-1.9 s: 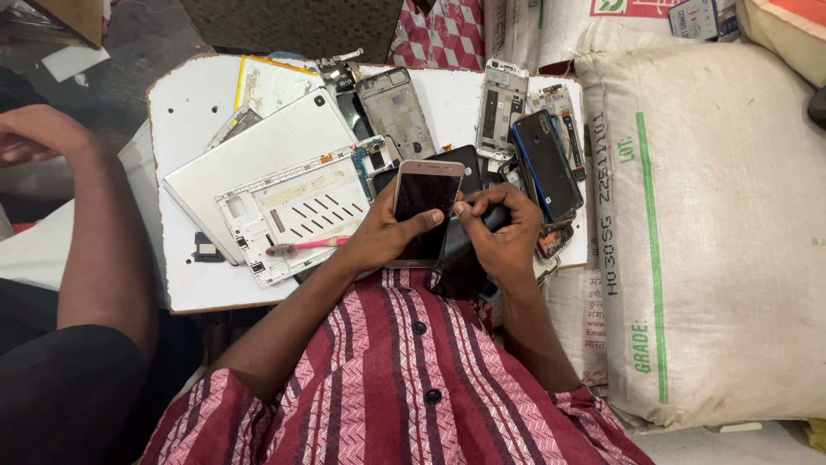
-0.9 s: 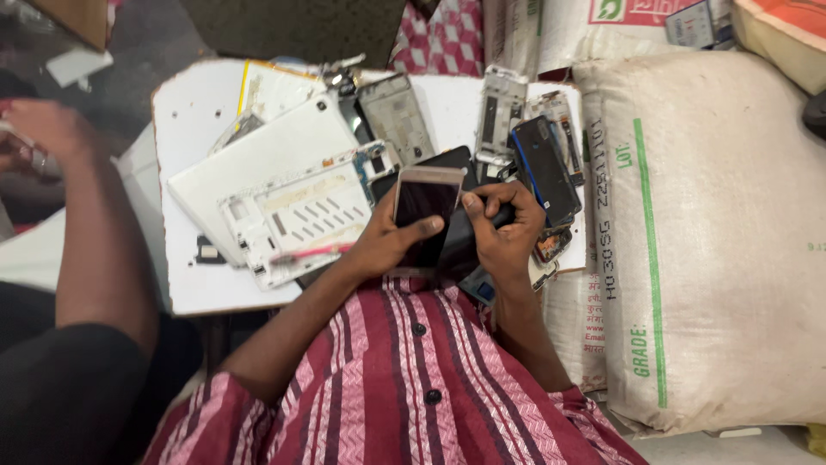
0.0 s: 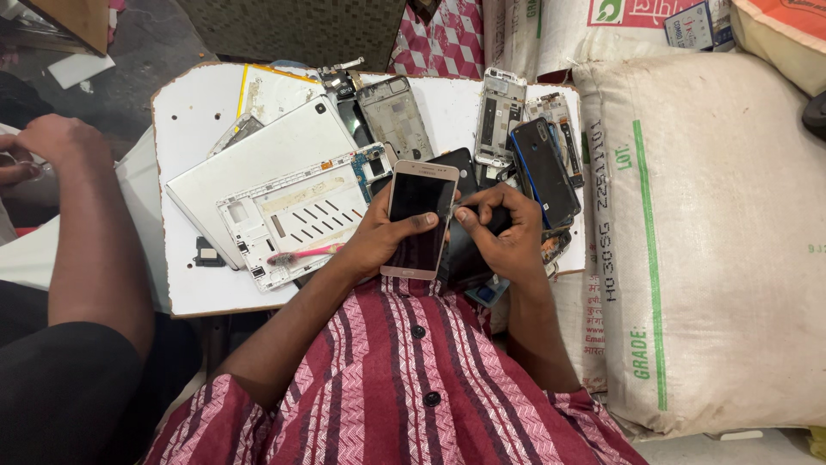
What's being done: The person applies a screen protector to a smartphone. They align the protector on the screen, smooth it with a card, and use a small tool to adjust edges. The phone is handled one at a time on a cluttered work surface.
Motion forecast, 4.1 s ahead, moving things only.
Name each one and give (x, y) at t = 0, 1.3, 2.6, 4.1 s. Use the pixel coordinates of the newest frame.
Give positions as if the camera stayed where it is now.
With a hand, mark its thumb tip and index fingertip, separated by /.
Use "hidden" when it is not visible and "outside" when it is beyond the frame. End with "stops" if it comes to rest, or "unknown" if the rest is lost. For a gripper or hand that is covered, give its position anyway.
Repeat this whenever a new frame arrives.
gold smartphone with black screen: (418, 220) (422, 221) (417, 224) (408, 233)
black 6D screen protector card: (472, 248) (465, 249) (609, 188) (494, 218)
left hand: (435, 217)/(437, 185) (439, 219)/(439, 181) (416, 208)/(423, 156) (422, 226)/(408, 180)
right hand: (462, 211)/(482, 221) (461, 207)/(481, 215) (559, 203)/(506, 222) (438, 208)/(440, 202)

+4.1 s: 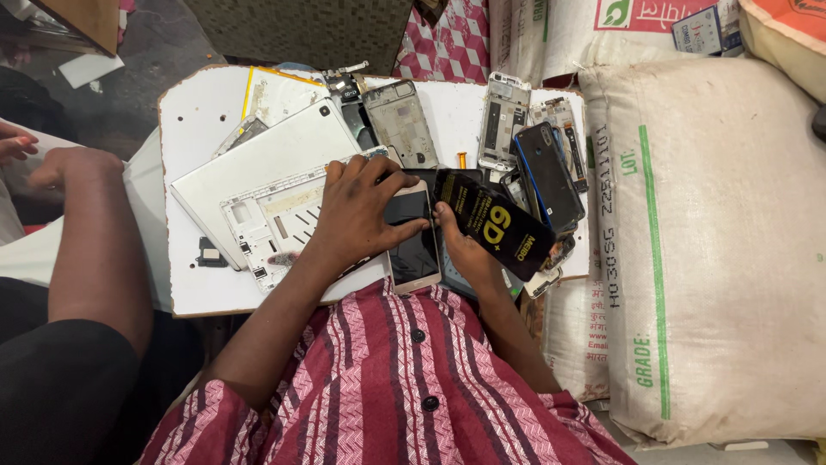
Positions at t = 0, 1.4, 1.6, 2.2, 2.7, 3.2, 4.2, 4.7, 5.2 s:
black 6D screen protector card: (496, 223) (486, 233) (485, 234) (484, 232) (463, 241) (486, 234) (463, 248) (436, 219) (440, 253)
left hand: (424, 230)/(411, 184) (424, 230)/(412, 185) (423, 230)/(410, 184) (420, 230)/(407, 185) (419, 230)/(406, 184) (420, 231)/(406, 185) (418, 240)/(410, 176) (415, 242)/(405, 147) (417, 244)/(407, 151)
right hand: (441, 212)/(442, 207) (448, 219)/(446, 200) (434, 223)/(438, 213) (428, 209)/(443, 205) (428, 212)/(438, 205) (425, 217)/(436, 206) (424, 204)/(434, 207) (424, 205)/(434, 205) (420, 222)/(434, 207)

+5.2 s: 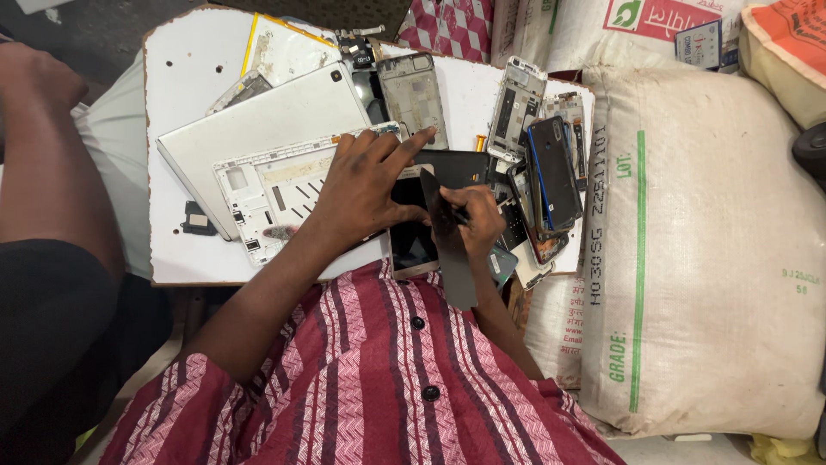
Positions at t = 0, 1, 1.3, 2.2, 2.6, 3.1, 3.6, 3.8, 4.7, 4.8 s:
black 6D screen protector card: (448, 238) (463, 215) (452, 238) (443, 239) (441, 234) (440, 226) (448, 236) (443, 231) (543, 199) (541, 199)
left hand: (427, 227)/(431, 127) (430, 226)/(428, 128) (428, 224)/(428, 128) (427, 227)/(429, 129) (421, 222)/(430, 132) (427, 226)/(431, 134) (411, 216)/(436, 139) (411, 210)/(439, 140) (434, 225)/(426, 149) (435, 223)/(425, 154)
right hand: (431, 204)/(447, 190) (440, 185)/(449, 192) (439, 196)/(448, 190) (430, 202)/(441, 193) (426, 199)/(439, 183) (427, 194)/(440, 180) (425, 200)/(443, 192) (428, 193)/(443, 182) (470, 174)/(474, 174) (469, 177)/(477, 178)

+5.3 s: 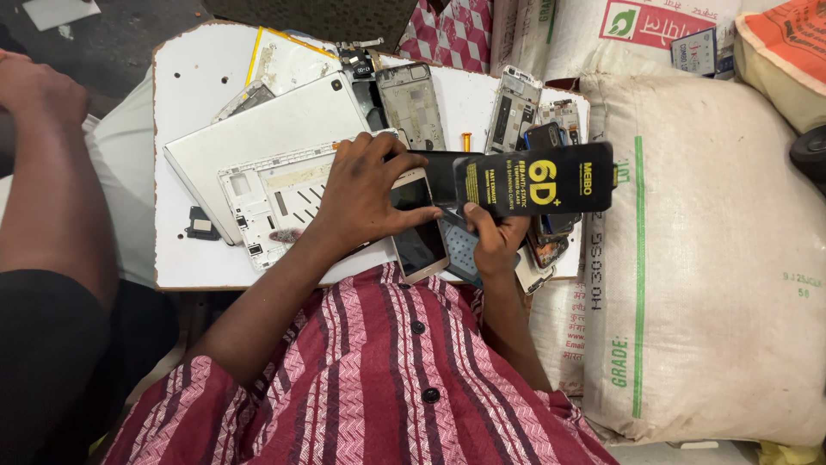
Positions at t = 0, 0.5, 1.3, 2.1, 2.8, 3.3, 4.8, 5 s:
black 6D screen protector card: (534, 183) (486, 137) (453, 158) (494, 151) (481, 152) (454, 179) (469, 174) (457, 184)
left hand: (438, 219)/(418, 165) (432, 204)/(416, 189) (431, 190)/(416, 172) (435, 197)/(432, 167) (431, 224)/(434, 164) (429, 223)/(424, 159) (431, 232)/(430, 158) (431, 230)/(430, 159)
right hand: (471, 205)/(477, 205) (469, 205)/(470, 203) (464, 217)/(465, 203) (465, 203)/(465, 203) (445, 191)/(457, 180) (434, 199)/(443, 189) (440, 195)/(451, 186) (438, 198)/(451, 191)

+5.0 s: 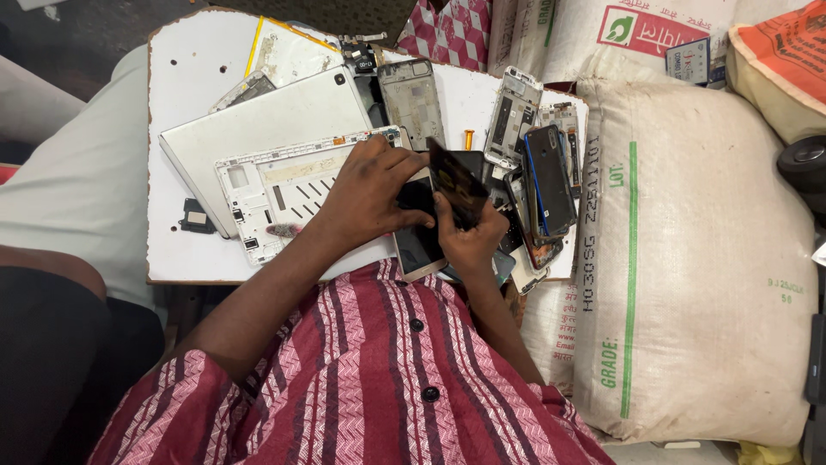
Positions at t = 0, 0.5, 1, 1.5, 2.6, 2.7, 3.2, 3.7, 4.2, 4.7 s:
black 6D screen protector card: (457, 183) (465, 183) (447, 188) (465, 178) (446, 203) (443, 187) (474, 168) (477, 183) (494, 190) (485, 188)

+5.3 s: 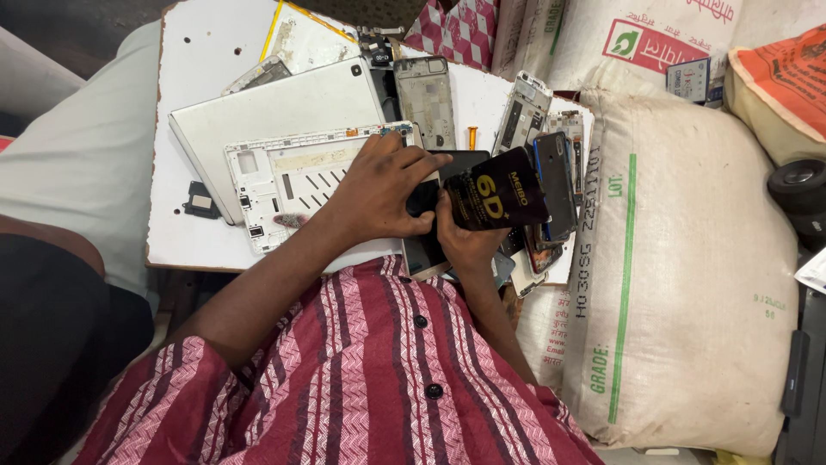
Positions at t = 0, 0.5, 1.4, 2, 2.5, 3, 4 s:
black 6D screen protector card: (496, 192) (492, 194) (490, 185) (502, 180) (504, 180) (497, 187) (485, 178)

